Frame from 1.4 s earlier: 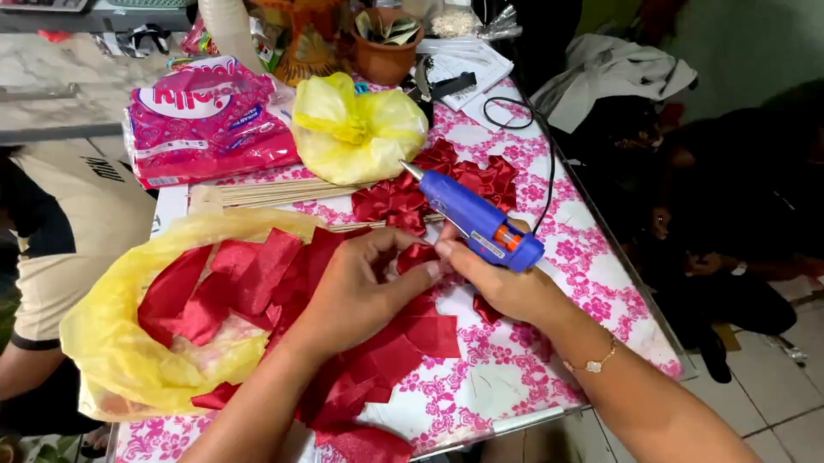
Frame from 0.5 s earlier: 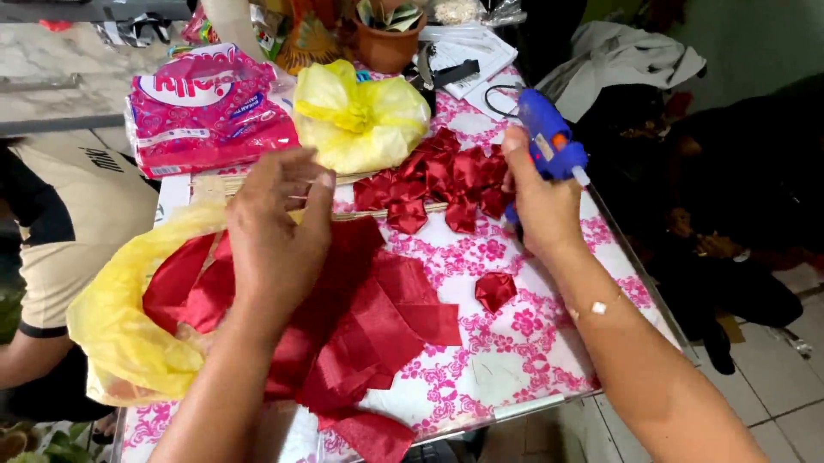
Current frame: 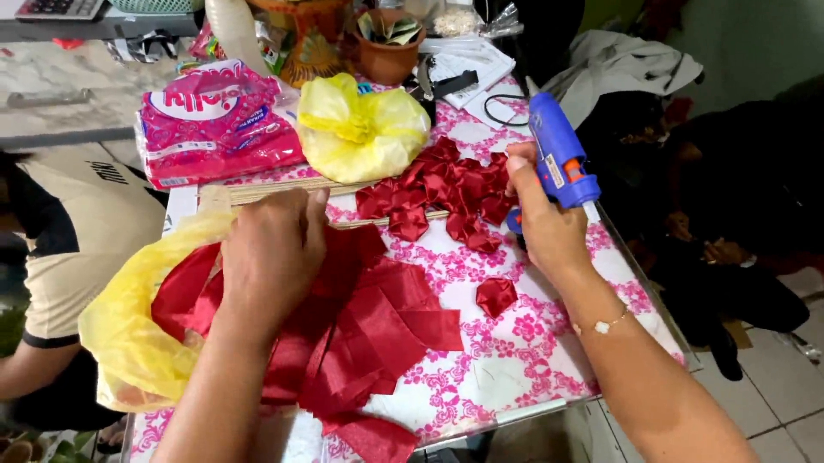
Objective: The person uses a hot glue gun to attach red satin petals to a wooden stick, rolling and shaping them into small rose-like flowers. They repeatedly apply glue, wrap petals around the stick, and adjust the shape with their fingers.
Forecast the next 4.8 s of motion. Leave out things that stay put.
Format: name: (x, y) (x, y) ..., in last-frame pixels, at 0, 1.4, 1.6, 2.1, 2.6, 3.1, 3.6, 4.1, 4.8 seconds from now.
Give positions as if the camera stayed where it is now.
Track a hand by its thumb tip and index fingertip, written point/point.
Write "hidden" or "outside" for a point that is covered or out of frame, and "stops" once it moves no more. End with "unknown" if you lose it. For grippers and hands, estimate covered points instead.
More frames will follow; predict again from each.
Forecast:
blue hot glue gun: (556, 152) (540, 145) (498, 158) (559, 150) (552, 154) (553, 152) (532, 130) (514, 138) (548, 138)
thin wooden stick: hidden hidden hidden hidden hidden hidden (317, 195) (326, 284) (337, 234)
left hand: (323, 201)/(306, 231) (386, 280)/(374, 273) (399, 284)/(378, 274) (341, 243)/(341, 228) (278, 206)/(283, 183) (266, 178)/(265, 172) (245, 268)/(239, 277) (334, 318)/(307, 269) (436, 368)/(421, 273)
right hand: (515, 159)/(510, 149) (496, 149)/(494, 149) (468, 172)/(469, 169) (526, 152)/(512, 167) (524, 150)/(517, 163) (516, 155)/(511, 168) (505, 138)/(497, 153) (490, 154)/(475, 173) (520, 143)/(503, 167)

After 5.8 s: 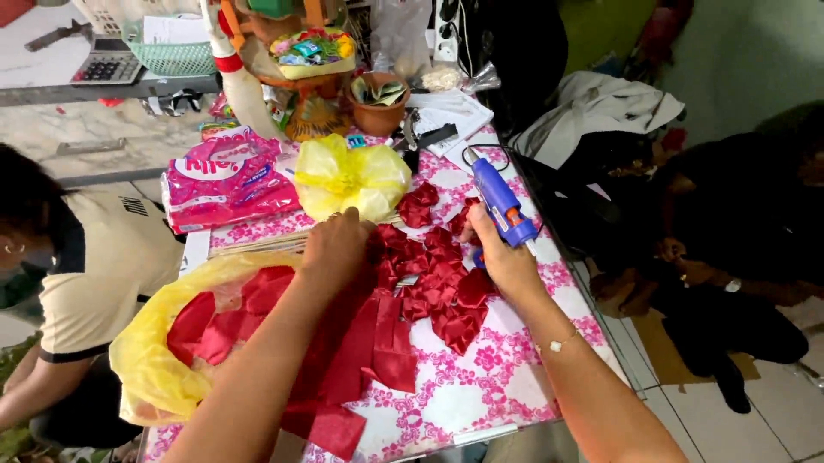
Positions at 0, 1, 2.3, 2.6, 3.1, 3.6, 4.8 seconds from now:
blue hot glue gun: (500, 203) (451, 234) (436, 252) (404, 265) (402, 273) (408, 278) (415, 262)
red satin petal: hidden (384, 260) (338, 229) (340, 231) (343, 234) (344, 233) (351, 235)
left hand: (360, 245)/(365, 240) (396, 263)/(396, 264) (337, 245)/(344, 211) (333, 243)/(338, 208) (335, 244)/(343, 209) (334, 246)/(342, 209) (337, 248)/(350, 212)
right hand: (472, 210)/(465, 231) (423, 258)/(425, 267) (424, 280)/(433, 278) (401, 281)/(419, 291) (400, 289)/(418, 298) (404, 297)/(421, 302) (410, 277)/(427, 287)

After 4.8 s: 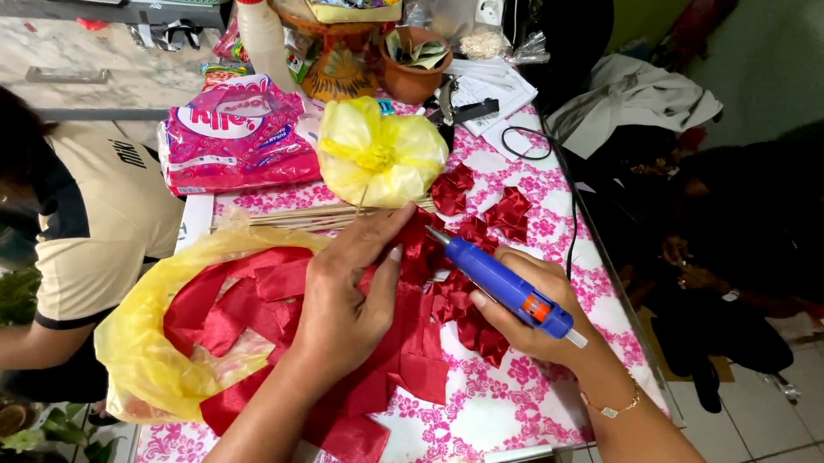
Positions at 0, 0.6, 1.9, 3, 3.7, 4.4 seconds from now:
blue hot glue gun: (505, 284) (508, 282) (546, 315) (576, 332) stops
thin wooden stick: (344, 289) (344, 289) (344, 289) (567, 303) (522, 278) (521, 277)
red satin petal: (415, 235) (417, 238) (320, 195) (346, 205) (379, 219) (383, 225)
left hand: (394, 250)/(416, 207) (398, 254)/(423, 207) (309, 218)/(301, 159) (331, 236)/(337, 176) (356, 246)/(383, 201) (358, 255)/(380, 194)
right hand: (473, 289)/(490, 302) (477, 284)/(491, 300) (527, 326)/(523, 292) (473, 256)/(442, 243) (454, 262)/(436, 260) (455, 261)/(438, 263)

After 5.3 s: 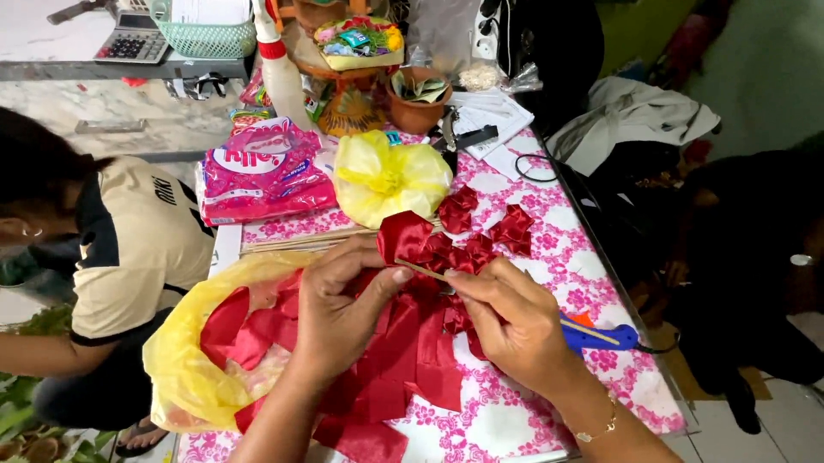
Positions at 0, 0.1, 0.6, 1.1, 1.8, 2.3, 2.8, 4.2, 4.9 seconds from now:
thin wooden stick: (507, 302) (506, 303) (503, 309) (495, 314) (489, 315) (489, 318) (488, 314) (492, 312) (507, 311)
red satin petal: (404, 239) (403, 240) (402, 241) (403, 240) (407, 239) (408, 243) (405, 247) (403, 258) (405, 255)
left hand: (409, 269)/(408, 271) (408, 266)/(409, 267) (399, 260)/(393, 284) (402, 260)/(406, 269) (407, 265)/(411, 266) (415, 274)/(412, 263) (415, 271)/(410, 265) (421, 281)/(417, 269) (420, 278)/(421, 256)

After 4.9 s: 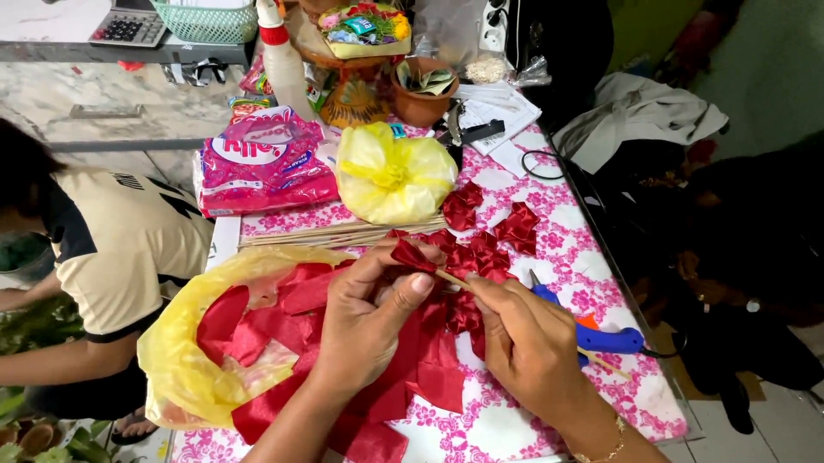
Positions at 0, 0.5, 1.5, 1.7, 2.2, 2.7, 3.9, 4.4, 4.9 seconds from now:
thin wooden stick: (521, 319) (514, 329) (512, 327) (512, 326) (513, 331) (512, 330) (481, 426) (480, 418) (497, 397)
red satin petal: (412, 255) (410, 256) (408, 256) (422, 246) (409, 258) (408, 260) (391, 340) (404, 299) (431, 268)
left hand: (428, 280)/(429, 256) (429, 281)/(438, 256) (427, 278)/(410, 281) (437, 293)/(427, 261) (434, 286)/(430, 228) (419, 277)/(425, 262) (359, 409)/(299, 289) unknown
right hand: (482, 300)/(471, 278) (481, 313)/(463, 285) (471, 306)/(463, 290) (479, 302)/(472, 276) (476, 313)/(460, 285) (475, 315)/(462, 289) (475, 425)/(474, 383) (458, 394)/(459, 351) (482, 362)/(470, 323)

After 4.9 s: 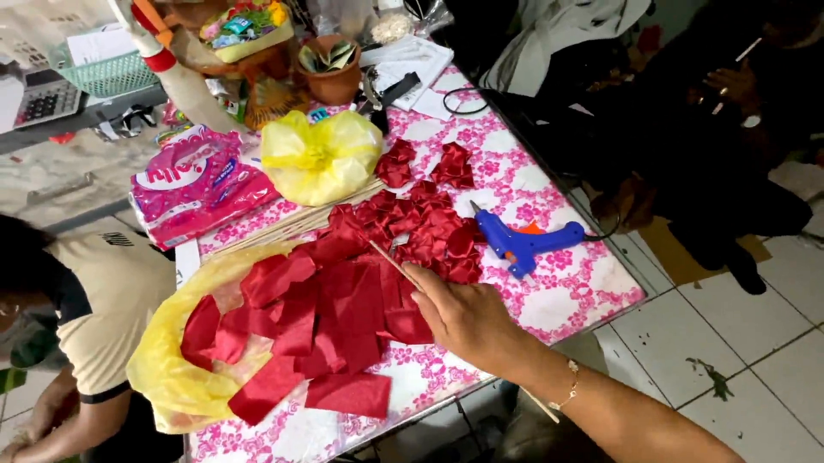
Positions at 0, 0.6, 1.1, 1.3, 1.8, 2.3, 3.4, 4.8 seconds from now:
blue hot glue gun: (520, 240) (520, 240) (507, 242) (521, 220) (453, 161) (411, 218) (408, 240) (429, 220)
thin wooden stick: (460, 327) (466, 318) (465, 303) stops
red satin petal: (358, 231) (387, 207) (393, 208) (393, 208) (393, 208) hidden hidden hidden
red satin petal: hidden hidden (340, 192) (334, 220) (309, 209) (314, 208) (318, 207) (327, 205)
left hand: (397, 377)/(357, 316) (373, 211)/(374, 200) (328, 194)/(322, 172) (322, 217)/(327, 204) (308, 224)/(309, 189) (308, 227)/(307, 183) (307, 234)/(315, 183) (318, 237)/(324, 185)
right hand: (421, 298)/(401, 267) (430, 276)/(417, 240) (549, 268)/(517, 232) (545, 249)/(528, 216) (440, 207)/(441, 210) (400, 233)/(406, 235) (409, 249)/(422, 249) (428, 237)/(435, 230)

